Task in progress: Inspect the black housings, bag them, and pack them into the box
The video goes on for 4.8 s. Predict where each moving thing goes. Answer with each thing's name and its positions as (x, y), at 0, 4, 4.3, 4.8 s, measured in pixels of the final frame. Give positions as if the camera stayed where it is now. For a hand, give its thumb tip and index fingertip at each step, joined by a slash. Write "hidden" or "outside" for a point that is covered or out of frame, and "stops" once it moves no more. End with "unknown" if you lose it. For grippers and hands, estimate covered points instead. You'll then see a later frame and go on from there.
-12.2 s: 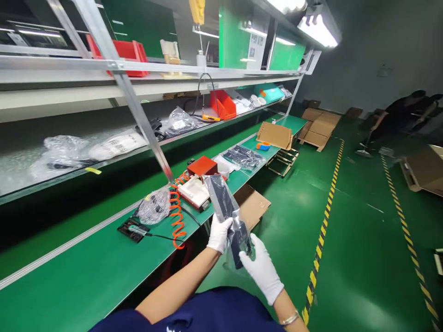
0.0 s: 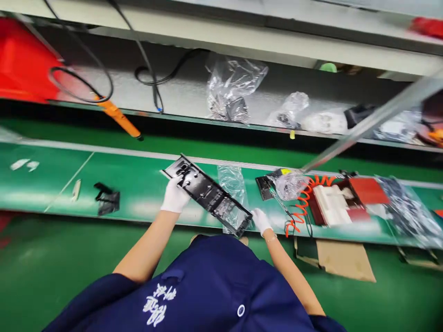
long black plastic housing: (209, 195) (295, 188) (253, 180) (217, 180)
left hand: (184, 176)/(187, 169) (221, 158)/(224, 152) (216, 154)/(230, 154) (182, 169)/(207, 154)
right hand: (250, 208)/(251, 206) (369, 204)/(355, 188) (293, 216)/(278, 215) unknown

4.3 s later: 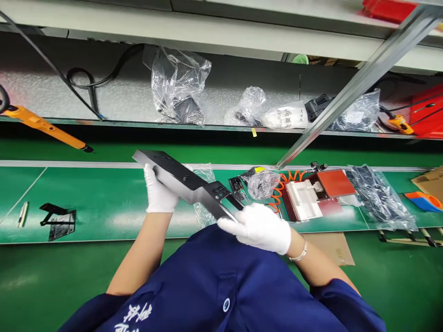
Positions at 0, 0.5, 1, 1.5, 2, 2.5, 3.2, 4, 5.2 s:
long black plastic housing: (192, 188) (143, 194) (150, 190) (148, 189) (187, 186) (209, 187) (208, 188) (206, 189) (201, 192)
small black button insert: hidden hidden hidden (268, 174) (248, 158) (185, 139) (176, 143) (172, 143) (166, 145)
left hand: (148, 162)/(171, 160) (73, 190)/(124, 166) (85, 187)/(131, 163) (79, 187)/(133, 165) (138, 157)/(171, 148) (172, 153)/(188, 143) (169, 155)/(185, 146) (168, 157)/(184, 145) (165, 162)/(187, 152)

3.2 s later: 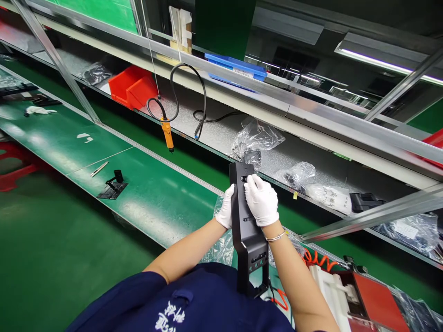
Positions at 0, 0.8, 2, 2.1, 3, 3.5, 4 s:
long black plastic housing: (248, 226) (248, 227) (250, 227) (251, 229) (247, 232) (245, 235) (281, 284)
small black button insert: (245, 180) (244, 180) (248, 181) (248, 183) (244, 188) (242, 190) (292, 233)
left hand: (234, 185)/(246, 184) (232, 186)/(245, 183) (233, 189)/(249, 189) (234, 191)/(248, 189) (225, 194)/(246, 194) (221, 195)/(250, 196) unknown
right hand: (246, 185)/(247, 176) (247, 180)/(247, 170) (251, 174)/(246, 175) (250, 176)/(247, 176) (253, 184)/(253, 173) (260, 212)/(263, 191) outside

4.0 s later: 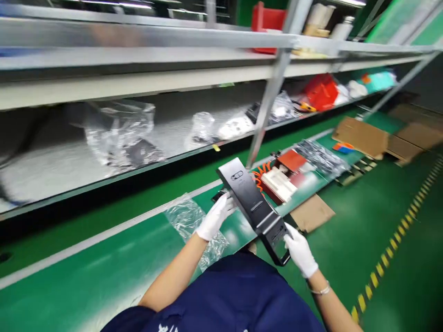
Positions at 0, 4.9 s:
long black plastic housing: (255, 210) (309, 211)
small black button insert: (237, 175) (290, 192)
right hand: (284, 235)/(279, 225) (338, 231)/(338, 228)

